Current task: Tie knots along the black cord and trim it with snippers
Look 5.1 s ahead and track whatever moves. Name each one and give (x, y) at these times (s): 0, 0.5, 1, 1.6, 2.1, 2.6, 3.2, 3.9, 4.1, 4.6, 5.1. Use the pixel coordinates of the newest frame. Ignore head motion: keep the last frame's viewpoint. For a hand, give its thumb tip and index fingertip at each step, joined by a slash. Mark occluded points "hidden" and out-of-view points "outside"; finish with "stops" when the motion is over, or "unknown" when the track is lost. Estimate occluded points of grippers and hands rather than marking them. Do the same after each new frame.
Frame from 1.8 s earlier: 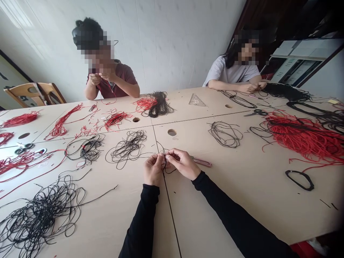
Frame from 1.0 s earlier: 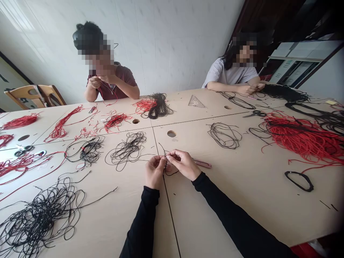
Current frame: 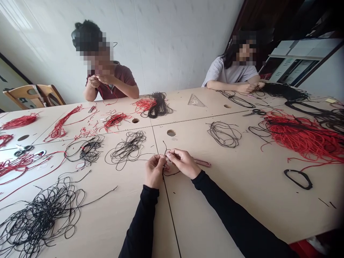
left hand: (167, 155)/(165, 159) (164, 154)/(163, 159) (164, 155)/(163, 157) (162, 154)/(162, 156) (166, 157)/(166, 152) (161, 154)/(161, 156) (155, 152)/(154, 155) (152, 154)/(149, 152) (159, 154)/(162, 157) (163, 154)/(162, 158) (163, 154)/(163, 157)

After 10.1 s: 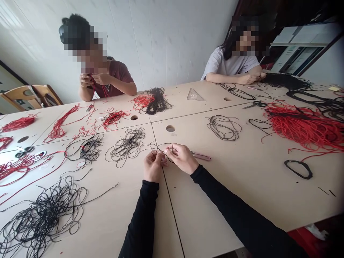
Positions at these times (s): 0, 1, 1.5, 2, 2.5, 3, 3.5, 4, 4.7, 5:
left hand: (164, 151)/(162, 155) (162, 150)/(161, 154) (169, 155)/(168, 162) (166, 153)/(165, 158) (169, 153)/(167, 156) (170, 153)/(168, 156) (168, 152)/(167, 156) (164, 150)/(163, 155) (167, 151)/(164, 152) (164, 150)/(164, 150)
right hand: (166, 151)/(165, 153) (177, 142)/(176, 143) (165, 154)/(163, 156) (202, 125)/(201, 131) (171, 149)/(169, 150) (170, 151)/(170, 153) (170, 152)/(168, 154) (169, 155)/(169, 156) (168, 150)/(167, 150) (167, 151)/(167, 151)

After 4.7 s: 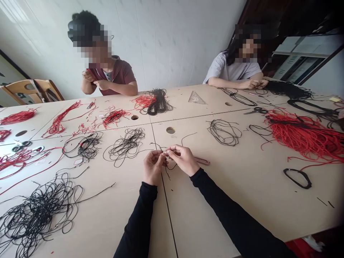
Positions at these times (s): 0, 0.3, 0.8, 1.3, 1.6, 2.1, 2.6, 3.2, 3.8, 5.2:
left hand: (166, 152)/(163, 153) (163, 151)/(163, 151) (165, 153)/(163, 152) (165, 154)/(161, 152) (166, 153)/(162, 152) (165, 153)/(165, 153) (166, 153)/(164, 154) (161, 150)/(159, 154) (151, 149)/(150, 152) (157, 150)/(161, 154)

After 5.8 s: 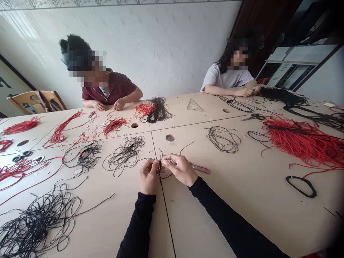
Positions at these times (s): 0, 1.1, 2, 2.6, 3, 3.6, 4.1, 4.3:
right hand: (163, 162)/(163, 165) (163, 161)/(163, 165) (165, 161)/(164, 165) (164, 162)/(163, 165) (166, 161)/(165, 165) (165, 162)/(165, 165) (167, 161)/(167, 164) (175, 158)/(174, 158)

